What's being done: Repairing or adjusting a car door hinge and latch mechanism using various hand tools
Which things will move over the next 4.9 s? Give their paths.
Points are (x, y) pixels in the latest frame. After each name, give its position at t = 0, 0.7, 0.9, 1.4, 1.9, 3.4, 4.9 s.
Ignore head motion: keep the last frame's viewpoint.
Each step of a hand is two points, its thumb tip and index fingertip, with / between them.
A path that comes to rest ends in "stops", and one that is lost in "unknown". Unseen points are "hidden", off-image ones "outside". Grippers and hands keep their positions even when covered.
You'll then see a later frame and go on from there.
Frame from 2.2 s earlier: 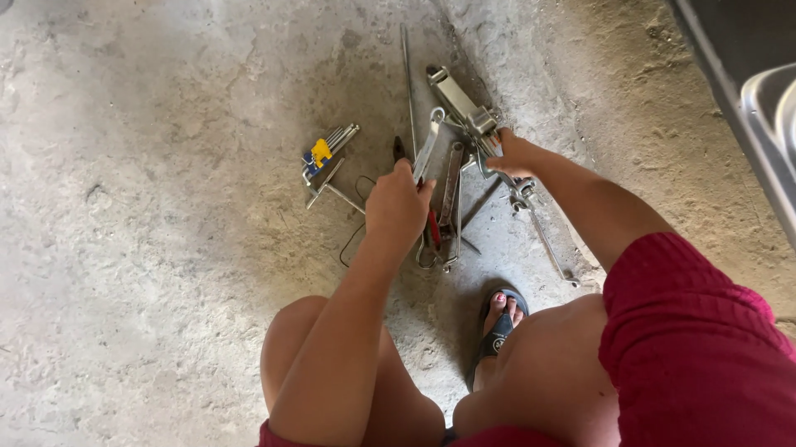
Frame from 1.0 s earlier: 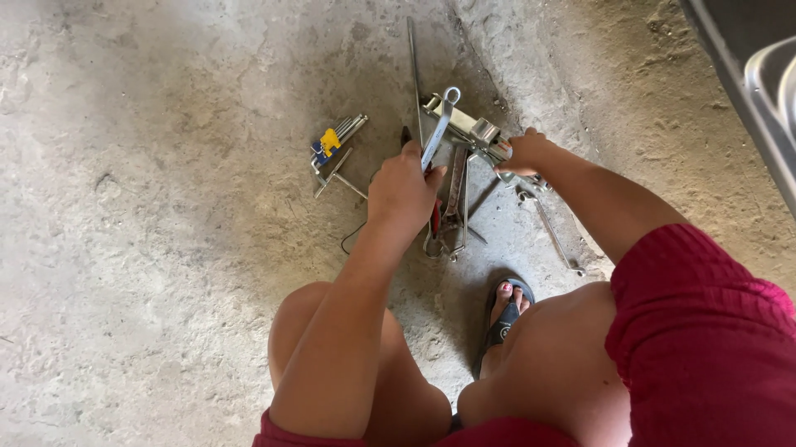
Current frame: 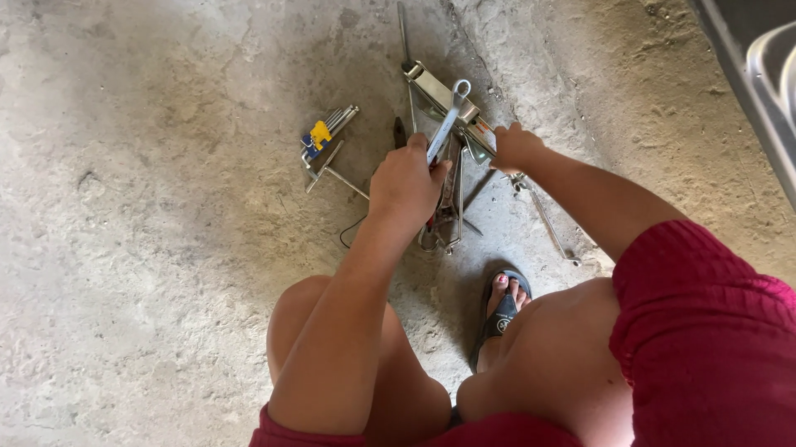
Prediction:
metal scissor jack: (465, 117) (483, 106) (492, 107) (496, 103) (500, 103) (487, 117) (483, 129)
ring wrench and test probe bunch: (444, 127) (443, 126) (445, 124) (447, 122) (449, 123) (397, 106) (433, 82)
left hand: (443, 162)/(421, 151) (442, 159)/(419, 144) (442, 159)/(421, 142) (447, 159)/(425, 145) (449, 160)/(428, 146) (441, 131)/(416, 142) (505, 112)/(456, 83)
right hand: (487, 166)/(501, 138) (491, 142)/(496, 146) (497, 149)/(519, 128) (491, 141)/(503, 145) (508, 137)/(512, 142) (490, 173)/(508, 156) (495, 167)/(501, 94)

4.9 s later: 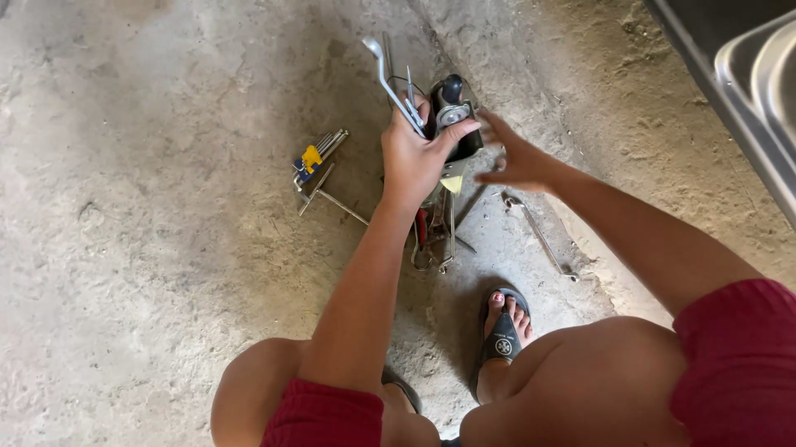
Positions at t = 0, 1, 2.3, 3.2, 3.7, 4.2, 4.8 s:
metal scissor jack: (453, 143) (441, 141) (439, 152) (443, 158) (435, 156) (438, 156) (440, 147)
ring wrench and test probe bunch: (400, 99) (397, 93) (397, 102) (400, 105) (391, 105) (395, 104) (380, 100)
left hand: (470, 125)/(425, 100) (456, 129)/(425, 110) (456, 138)/(418, 128) (458, 139)/(423, 128) (448, 140)/(408, 128) (453, 134)/(419, 124) (448, 120)/(413, 123)
right hand: (473, 181)/(475, 110) (445, 89)/(443, 68) (437, 104)/(465, 101) (428, 94)/(468, 108) (435, 110)/(454, 93) (435, 98)/(457, 105) (429, 181)/(425, 150)

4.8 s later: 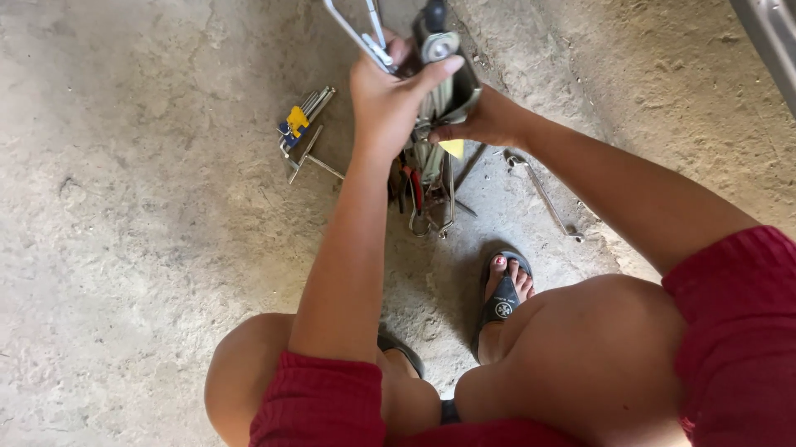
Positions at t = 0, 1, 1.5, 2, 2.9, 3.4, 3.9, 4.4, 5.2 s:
metal scissor jack: (442, 99) (520, 131) (645, 105) stops
ring wrench and test probe bunch: (371, 45) (354, 67) (347, 66) (346, 72) (356, 71) (365, 70) (364, 114) (227, 265) hidden
dark T-handle socket wrench: (471, 165) (471, 165) (471, 165) (446, 153) (393, 125) (420, 107) (419, 61) hidden hidden
left hand: (450, 65)/(410, 72) (389, 59)/(392, 78) (384, 65)/(386, 81) (382, 77)/(384, 92) (391, 79)/(390, 99) (401, 83)/(397, 106) (393, 112)/(398, 146) (212, 208)/(227, 246) unknown
right hand: (431, 139)/(425, 104) (519, 153)/(545, 152) (509, 171)/(471, 164) (489, 170)/(475, 163) (452, 173)/(449, 167) (489, 157)/(489, 153) (483, 176)/(481, 167) (557, 164)/(561, 199) unknown

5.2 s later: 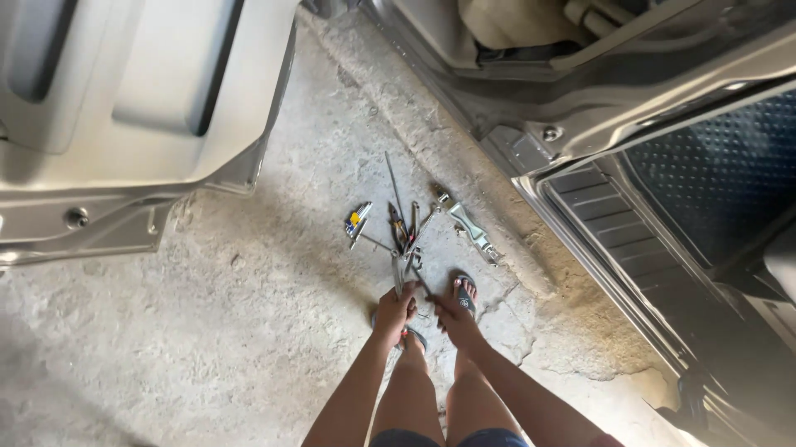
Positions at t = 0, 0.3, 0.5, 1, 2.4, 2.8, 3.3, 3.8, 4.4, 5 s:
ring wrench and test probe bunch: (399, 279) (390, 306) (391, 303) (446, 277) (329, 184) (343, 176) (425, 161) (435, 173) (445, 195) (443, 197)
dark T-handle socket wrench: (420, 282) (413, 304) (418, 308) (480, 287) (448, 186) (469, 164) (473, 170) (472, 172) (474, 175) (467, 182)
left hand: (414, 282)/(421, 287) (395, 288)/(412, 288) (403, 294)/(418, 296) (473, 280)/(478, 285) (349, 190)/(338, 210) (365, 181)/(354, 198) (443, 169)/(434, 181) (449, 174)/(445, 187) (458, 188)/(463, 200) (464, 194)/(463, 198)
right hand: (438, 307)/(426, 297) (440, 323)/(432, 313) (447, 325)/(438, 313) (507, 296)/(497, 290) (479, 211)/(482, 207) (496, 179)/(498, 177) (504, 180)/(505, 178) (496, 187)/(497, 185) (502, 178)/(507, 178) (494, 208)/(495, 193)

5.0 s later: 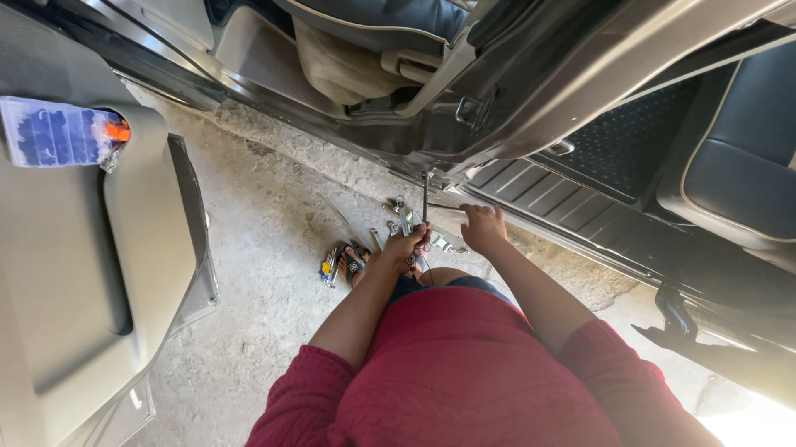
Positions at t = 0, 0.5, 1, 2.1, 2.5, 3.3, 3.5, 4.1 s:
ring wrench and test probe bunch: (407, 231) (417, 225) (423, 199) (405, 221) (405, 224) (399, 225) (391, 222) (355, 231)
dark T-handle socket wrench: (428, 205) (437, 201) (439, 195) (435, 209) (432, 206) (430, 208) (421, 212) (410, 231)
left hand: (427, 225)/(428, 224) (443, 216)/(432, 227) (452, 215)/(430, 218) (424, 225)/(419, 225) (422, 224)/(418, 224) (421, 225)/(414, 224) (414, 226)/(406, 231) (383, 221)/(369, 232)
right hand: (462, 226)/(459, 207) (445, 223)/(444, 213) (430, 207)/(424, 205) (462, 212)/(462, 208) (458, 212)/(458, 207) (456, 217)/(456, 211) (450, 220)/(448, 213) (422, 227)/(408, 227)

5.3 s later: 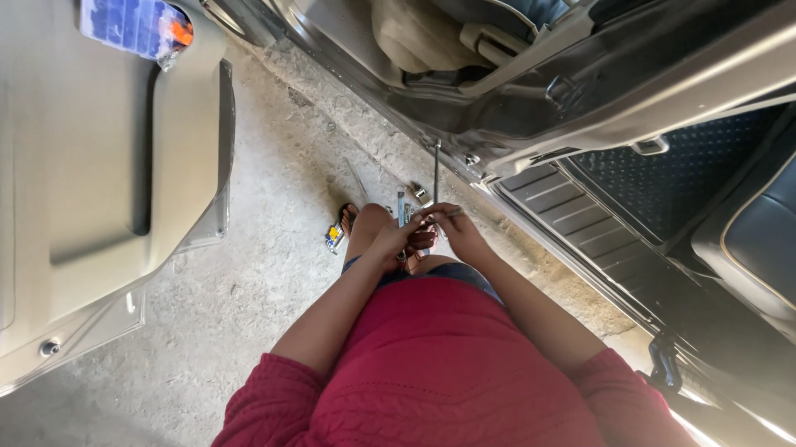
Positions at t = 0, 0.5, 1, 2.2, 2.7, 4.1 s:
ring wrench and test probe bunch: (403, 214) (391, 154) (407, 115) (389, 111) (386, 112) (392, 126)
dark T-handle socket wrench: (437, 186) (449, 190) (456, 203) (450, 195) stops
left hand: (428, 214)/(419, 221) (405, 163)/(407, 171) (400, 137)/(404, 140) (378, 127)/(382, 134) (375, 129)/(379, 135) (382, 142)/(384, 147)
right hand: (433, 213)/(421, 209) (476, 214)/(470, 200) (454, 226)/(452, 217) (440, 225)/(444, 217) stops

